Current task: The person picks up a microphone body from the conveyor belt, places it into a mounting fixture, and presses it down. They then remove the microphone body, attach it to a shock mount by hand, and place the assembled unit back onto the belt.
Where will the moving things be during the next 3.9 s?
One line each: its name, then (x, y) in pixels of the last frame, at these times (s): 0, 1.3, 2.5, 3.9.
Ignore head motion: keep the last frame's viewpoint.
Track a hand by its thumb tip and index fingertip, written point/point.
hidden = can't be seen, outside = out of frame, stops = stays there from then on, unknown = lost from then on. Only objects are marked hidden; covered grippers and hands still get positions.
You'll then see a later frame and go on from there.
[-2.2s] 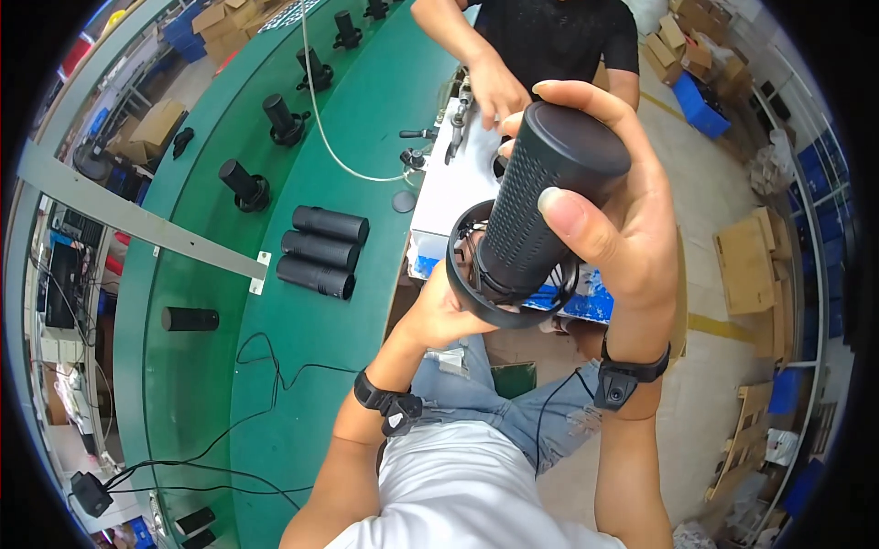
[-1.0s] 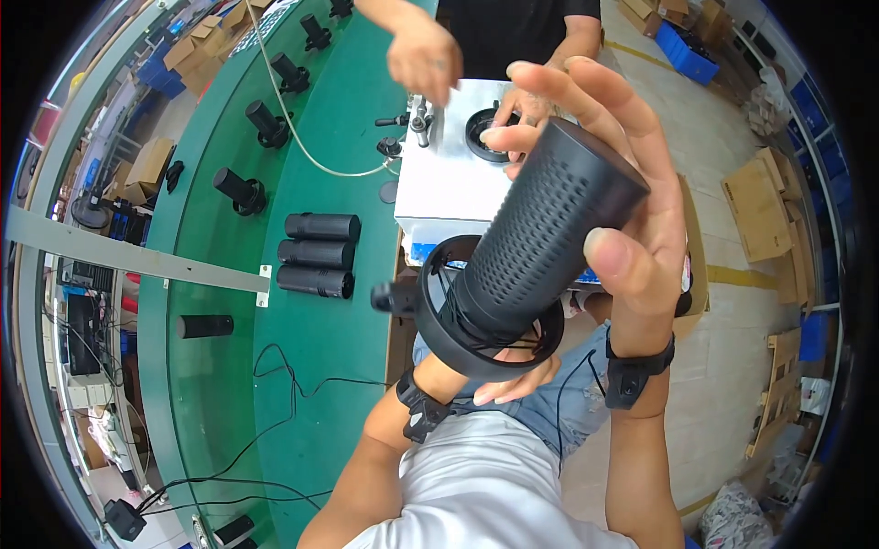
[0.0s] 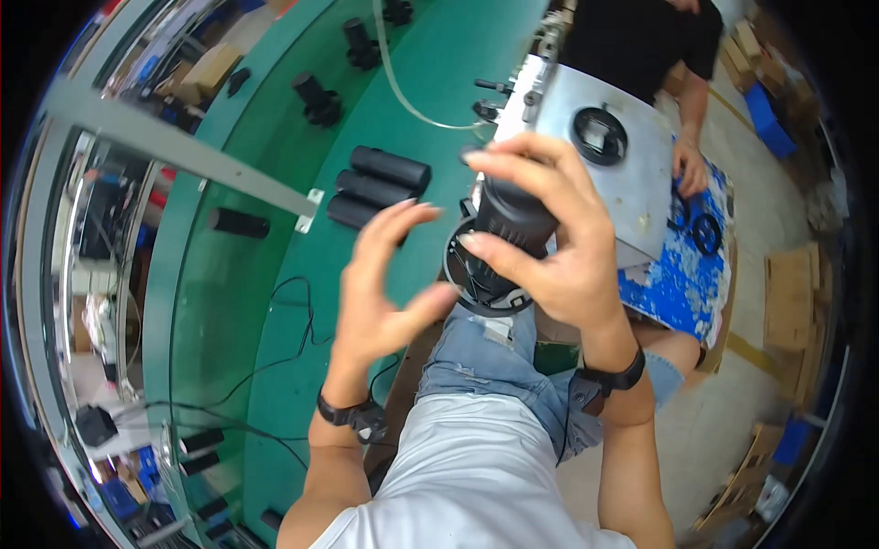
black microphone with shock mount: (505, 240) (242, 249) stops
black cylindrical microphone body: (240, 222) (264, 202) (664, 271) (590, 76)
left hand: (457, 281)/(437, 213) (261, 195)/(243, 181) (575, 285)/(612, 298) (590, 260)/(601, 280)
right hand: (489, 247)/(494, 171) (651, 318)/(653, 304) (722, 323)/(706, 250) (616, 109)/(630, 86)

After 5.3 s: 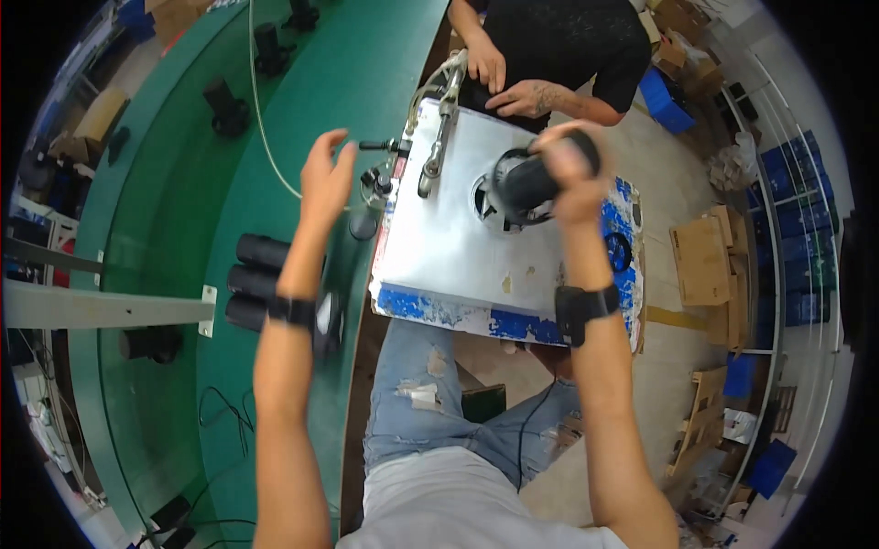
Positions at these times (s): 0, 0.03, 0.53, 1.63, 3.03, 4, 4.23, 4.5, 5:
black cylindrical microphone body: (547, 173) (579, 164) (613, 361) (681, 482) (651, 437) (542, 524) (392, 473) (186, 416) (150, 375)
black ring shock mount: (522, 188) (543, 169) (525, 373) (593, 468) (583, 448) (494, 478) (400, 436) (206, 391) (168, 368)
left hand: (362, 135)/(356, 123) (362, 145)/(355, 128) (504, 385)/(488, 280) (543, 463)/(543, 347) (489, 378)/(539, 350) (422, 410)/(395, 369) (395, 401)/(349, 369) (195, 372)/(169, 369) (147, 354)/(133, 367)
right hand: (562, 150)/(559, 128) (603, 146)/(594, 117) (680, 432)/(658, 202) (688, 526)/(690, 335) (645, 472)/(697, 298) (451, 423)/(482, 341) (460, 494)/(463, 427) unknown

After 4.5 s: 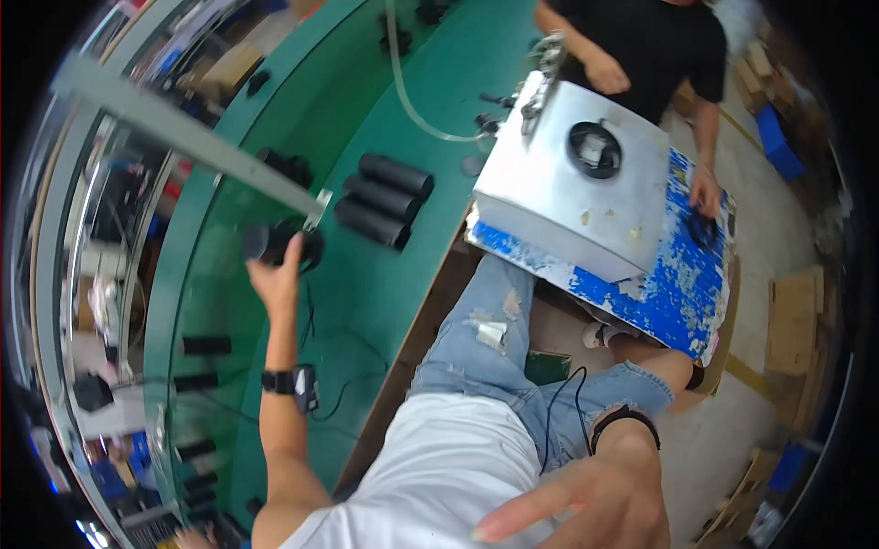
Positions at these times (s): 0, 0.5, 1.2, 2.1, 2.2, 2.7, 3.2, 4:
black cylindrical microphone body: (272, 244) (248, 250) (250, 226) stops
black ring shock mount: (298, 246) (267, 254) (269, 231) stops
left hand: (294, 240)/(272, 234) (252, 240)/(234, 250) (421, 344)/(423, 321) (454, 381)/(441, 379) (456, 385)/(450, 381) (447, 398)/(453, 383) (437, 384)/(444, 370) (442, 405)/(441, 392)

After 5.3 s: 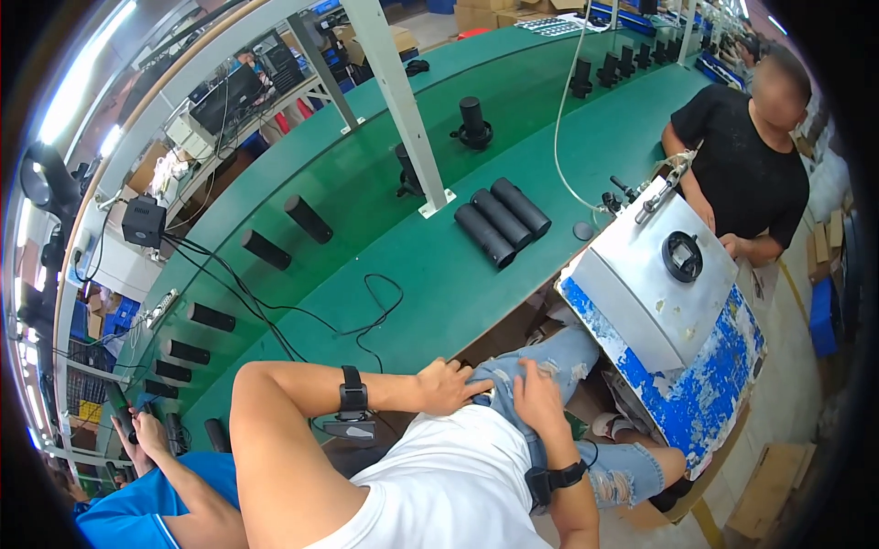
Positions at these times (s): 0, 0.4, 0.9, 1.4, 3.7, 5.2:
left hand: (469, 401)/(492, 382) (489, 411)/(482, 390) (483, 404)/(465, 384) (473, 404)/(450, 402) (519, 401)/(524, 377) (549, 505)/(552, 498)
right hand: (520, 380)/(523, 363) (520, 383)/(516, 375) (519, 380)/(513, 371) (515, 387)/(517, 374) (593, 468)/(601, 458) (529, 503)/(544, 493)

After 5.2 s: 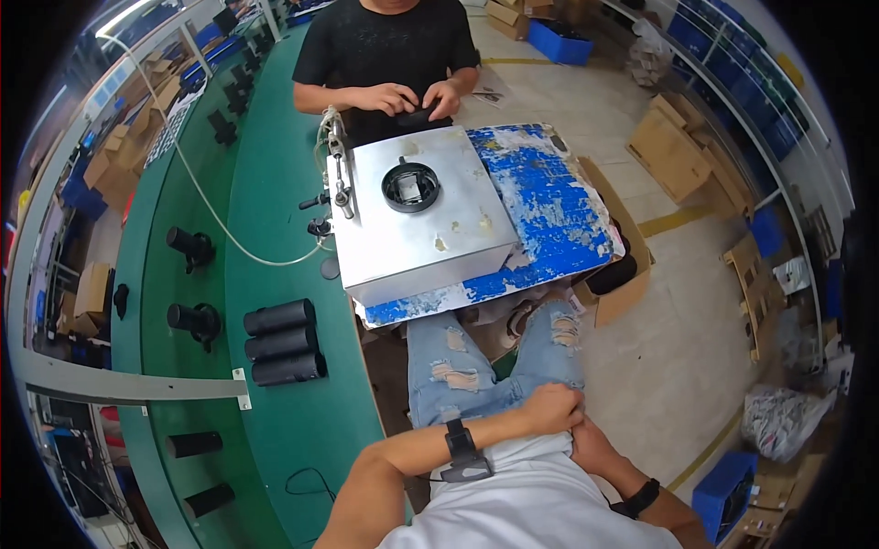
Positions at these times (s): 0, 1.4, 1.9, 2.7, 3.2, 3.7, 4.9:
black cylindrical microphone body: (195, 443) (195, 443) (195, 443) (195, 443) (203, 431) (222, 402) (485, 239)
left hand: (575, 415)/(569, 408) (562, 412)/(555, 409) (441, 385)/(443, 386) (161, 401)/(153, 410) (180, 412)/(164, 406) (217, 417)/(171, 384) (430, 276)/(466, 276)
right hand: (565, 431)/(561, 415) (631, 384)/(622, 382) (516, 217)/(517, 213) (547, 251)/(544, 247) (539, 263)/(534, 260) (508, 212)/(495, 208) (492, 216)/(470, 177)

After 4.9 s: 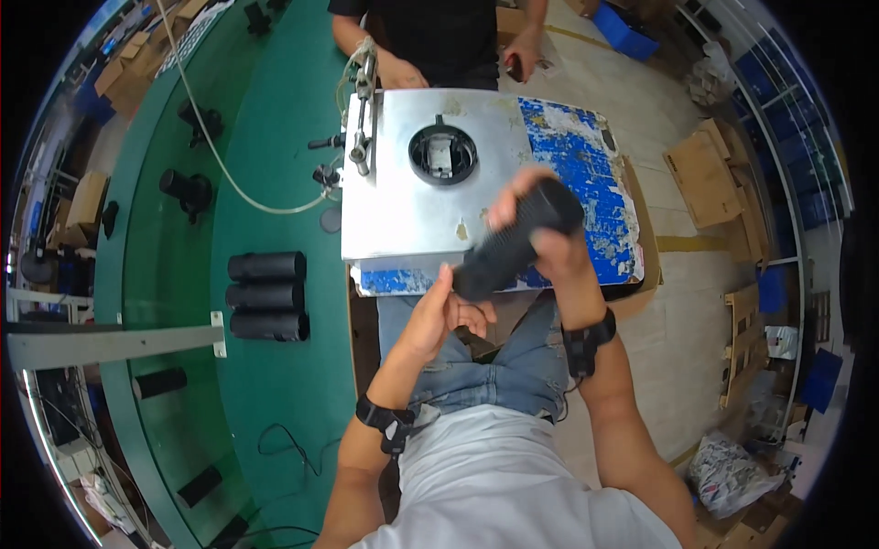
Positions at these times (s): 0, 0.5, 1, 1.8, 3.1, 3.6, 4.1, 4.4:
black cylindrical microphone body: (516, 240) (447, 129) (451, 131) (475, 137) (475, 136) (468, 117) (486, 223) (514, 238)
black ring shock mount: (442, 154) (442, 154) (442, 154) (442, 154) (442, 154) (384, 197) (441, 328) (471, 346)
left hand: (445, 267)/(483, 271) (446, 255)/(446, 225) (411, 215)/(418, 204) (419, 220)/(421, 216) (333, 133)/(328, 142) (400, 254)/(330, 158) (371, 319)/(420, 263) (395, 321)/(468, 301)
right hand: (542, 238)/(526, 177) (425, 117)/(444, 96) (427, 123)/(439, 98) (445, 123)/(443, 100) (443, 125)/(440, 104) (460, 45)/(396, 33) (502, 324)/(456, 136) (601, 384)/(515, 149)

